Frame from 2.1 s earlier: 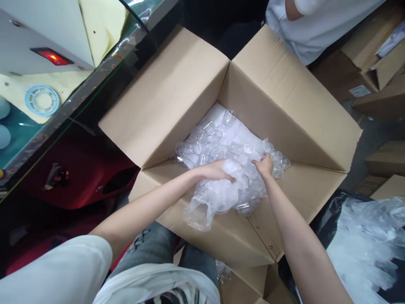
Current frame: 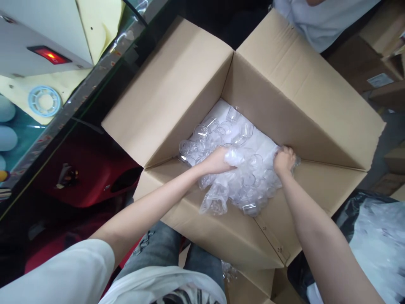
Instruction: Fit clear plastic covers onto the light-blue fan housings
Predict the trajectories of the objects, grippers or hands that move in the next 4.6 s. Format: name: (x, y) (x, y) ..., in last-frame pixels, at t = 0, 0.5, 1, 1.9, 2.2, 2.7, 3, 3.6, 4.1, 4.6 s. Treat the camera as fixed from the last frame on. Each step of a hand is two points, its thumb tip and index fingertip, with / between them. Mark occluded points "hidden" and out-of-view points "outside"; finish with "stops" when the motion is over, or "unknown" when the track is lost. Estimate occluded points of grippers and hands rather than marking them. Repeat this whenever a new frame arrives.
bunch of clear plastic wrappers: (224, 177) (238, 174) (236, 173) (233, 173) (235, 181) (241, 178) (242, 177) (245, 184) (234, 176) (232, 163)
left hand: (236, 167)/(237, 163) (247, 166)/(253, 153) (242, 158)/(239, 156) (241, 163)/(243, 160) (245, 176)/(254, 165) (245, 171)/(242, 169) (250, 171)/(246, 172) (248, 182)/(247, 185) (250, 174)/(260, 156) (241, 151)/(240, 137)
right hand: (272, 151)/(275, 151) (258, 148)/(259, 144) (273, 149)/(274, 151) unknown

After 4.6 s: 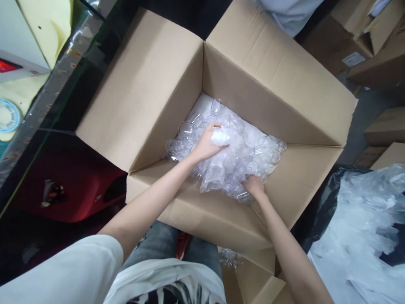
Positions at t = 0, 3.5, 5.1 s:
bunch of clear plastic wrappers: (220, 158) hidden (226, 181)
right hand: (243, 176)/(245, 176) (256, 169)/(257, 174) (243, 191)/(245, 189)

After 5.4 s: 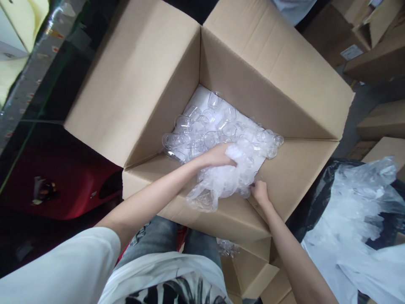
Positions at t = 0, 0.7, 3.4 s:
bunch of clear plastic wrappers: (221, 177) (222, 163) (229, 173)
left hand: (236, 166)/(241, 156) (233, 147)/(231, 139) (239, 166)/(242, 159)
right hand: (246, 180)/(247, 181) (245, 174)/(244, 176) (271, 131)/(272, 130)

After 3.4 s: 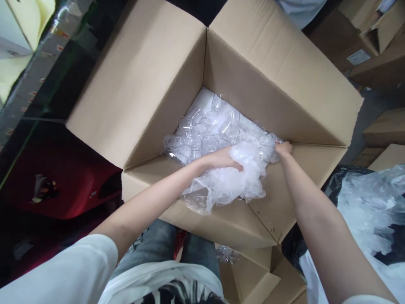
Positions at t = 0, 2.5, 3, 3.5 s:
bunch of clear plastic wrappers: (231, 177) (277, 241) (332, 214) (328, 204)
left hand: (242, 171)/(245, 163) (310, 239)/(299, 214) (285, 229)/(270, 226) (267, 231)/(255, 228)
right hand: (275, 135)/(276, 134) (305, 244)/(296, 219) (319, 214)/(323, 213) (300, 206)/(302, 205)

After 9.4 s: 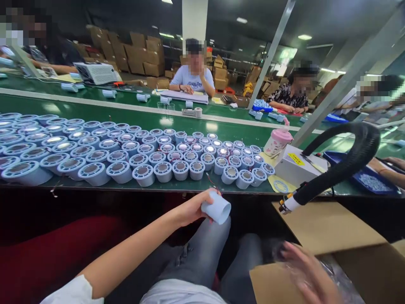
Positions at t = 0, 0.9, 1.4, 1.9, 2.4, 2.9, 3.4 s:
light-blue fan housing: (216, 207) (225, 227) (240, 249) (242, 251) (242, 254) (244, 256) (246, 260)
clear plastic cover: (286, 258) (247, 228) (248, 255) (249, 255) (249, 258) (251, 260) (253, 265)
left hand: (217, 197)/(220, 200) (233, 225)/(237, 225) (240, 272)/(251, 236) (242, 267)/(250, 228) (237, 279)/(252, 232) (235, 283)/(253, 233) (236, 288)/(259, 242)
right hand: (282, 274)/(273, 245) (247, 236)/(238, 230) (255, 240)/(263, 261) (253, 276)/(253, 248) (256, 267)/(254, 243) (261, 247)/(257, 248) (261, 237)/(246, 263)

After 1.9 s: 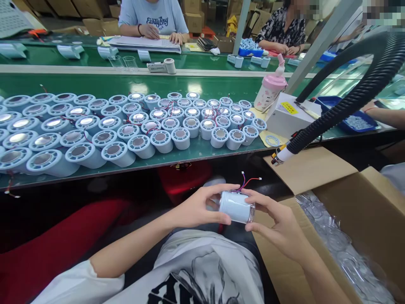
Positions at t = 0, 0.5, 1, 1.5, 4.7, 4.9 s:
light-blue fan housing: (234, 207) (235, 210) (236, 211) (238, 214) (185, 84) (185, 84)
clear plastic cover: (240, 209) (241, 211) (243, 213) (245, 216) (186, 87) (186, 87)
light-blue fan housing: (191, 127) (191, 127) (191, 127) (191, 127) (195, 169) (205, 193)
left hand: (235, 224)/(240, 187) (231, 234)/(242, 191) (230, 237)/(244, 192) (231, 241)/(250, 200) (193, 156)/(196, 161) (209, 173)/(216, 185)
right hand: (246, 225)/(244, 203) (248, 219)/(245, 199) (252, 202)/(248, 202) (251, 193)/(238, 217) unknown

